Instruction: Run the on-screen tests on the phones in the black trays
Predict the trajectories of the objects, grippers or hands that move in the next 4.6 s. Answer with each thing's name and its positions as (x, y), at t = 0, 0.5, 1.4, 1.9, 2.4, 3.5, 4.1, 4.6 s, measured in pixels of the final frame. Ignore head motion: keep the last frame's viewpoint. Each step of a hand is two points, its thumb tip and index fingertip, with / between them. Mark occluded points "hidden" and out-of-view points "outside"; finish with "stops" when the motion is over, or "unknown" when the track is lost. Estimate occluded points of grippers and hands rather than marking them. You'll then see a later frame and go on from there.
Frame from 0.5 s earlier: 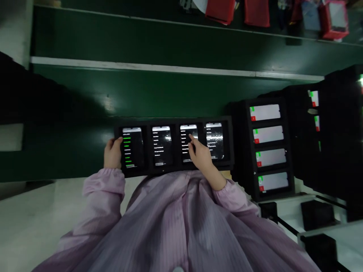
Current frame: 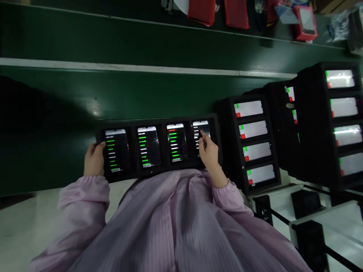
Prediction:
left hand: (104, 142)/(104, 142) (106, 145)/(106, 148) (107, 146)/(105, 148) (107, 146)/(105, 148) (106, 145)/(105, 147) (106, 163)/(107, 159) (109, 162)/(108, 159) (109, 155)/(109, 155)
right hand: (201, 138)/(198, 140) (207, 148)/(202, 148) (205, 154)/(200, 151) (204, 149)/(199, 144) (184, 143)/(180, 137) (157, 167)/(152, 163) (175, 163)/(171, 157) (201, 160)/(197, 154)

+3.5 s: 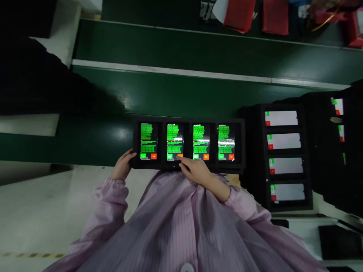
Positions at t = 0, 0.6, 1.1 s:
right hand: (179, 164)/(175, 160) (196, 164)/(192, 157) (221, 165)/(217, 158)

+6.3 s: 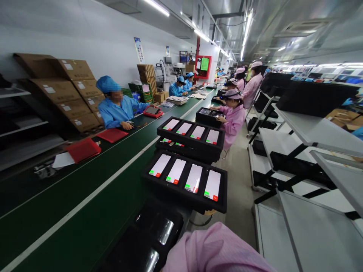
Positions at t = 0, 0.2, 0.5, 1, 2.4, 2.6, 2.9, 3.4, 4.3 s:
black tray of four phones: (145, 246) (145, 246) (145, 246) outside outside outside outside outside outside

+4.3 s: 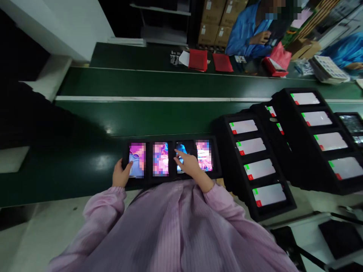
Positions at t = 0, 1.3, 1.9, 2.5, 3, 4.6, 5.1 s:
right hand: (174, 159)/(172, 153) (207, 170)/(202, 166) (180, 177)/(176, 174) (171, 172)/(168, 168) (163, 170)/(160, 168) (178, 159)/(175, 154) (207, 158)/(204, 155)

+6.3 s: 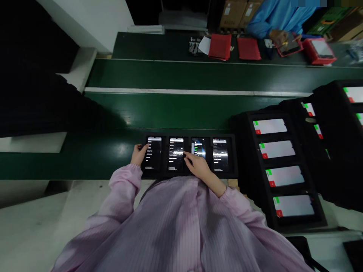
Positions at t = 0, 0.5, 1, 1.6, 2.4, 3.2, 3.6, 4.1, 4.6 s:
left hand: (146, 143)/(142, 144) (143, 143)/(141, 145) (142, 144)/(141, 146) (142, 145)/(141, 147) (142, 144)/(141, 147) (142, 144)/(141, 147) (142, 146)/(141, 148) (142, 152)/(141, 152) (142, 152)/(141, 152)
right hand: (184, 158)/(181, 158) (183, 153)/(180, 151) (200, 159)/(196, 154) (218, 153)/(216, 148) (203, 153)/(199, 148) (220, 156)/(216, 151) (224, 157)/(219, 153) (209, 161)/(205, 155) (185, 157)/(182, 151)

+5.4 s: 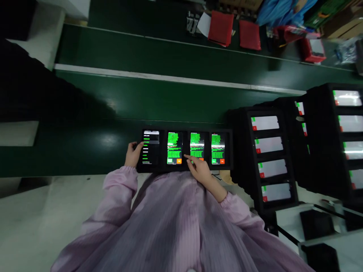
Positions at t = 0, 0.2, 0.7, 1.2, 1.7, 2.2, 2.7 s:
left hand: (142, 142)/(138, 143) (139, 152)/(138, 149) (144, 162)/(139, 155) (142, 159)/(136, 156) (142, 157)/(135, 156) stops
right hand: (186, 161)/(181, 156) (179, 168)/(174, 164) (171, 170)/(169, 167) (198, 168)/(196, 162) (212, 169)/(208, 163) (217, 167)/(214, 160) (216, 168)/(213, 162)

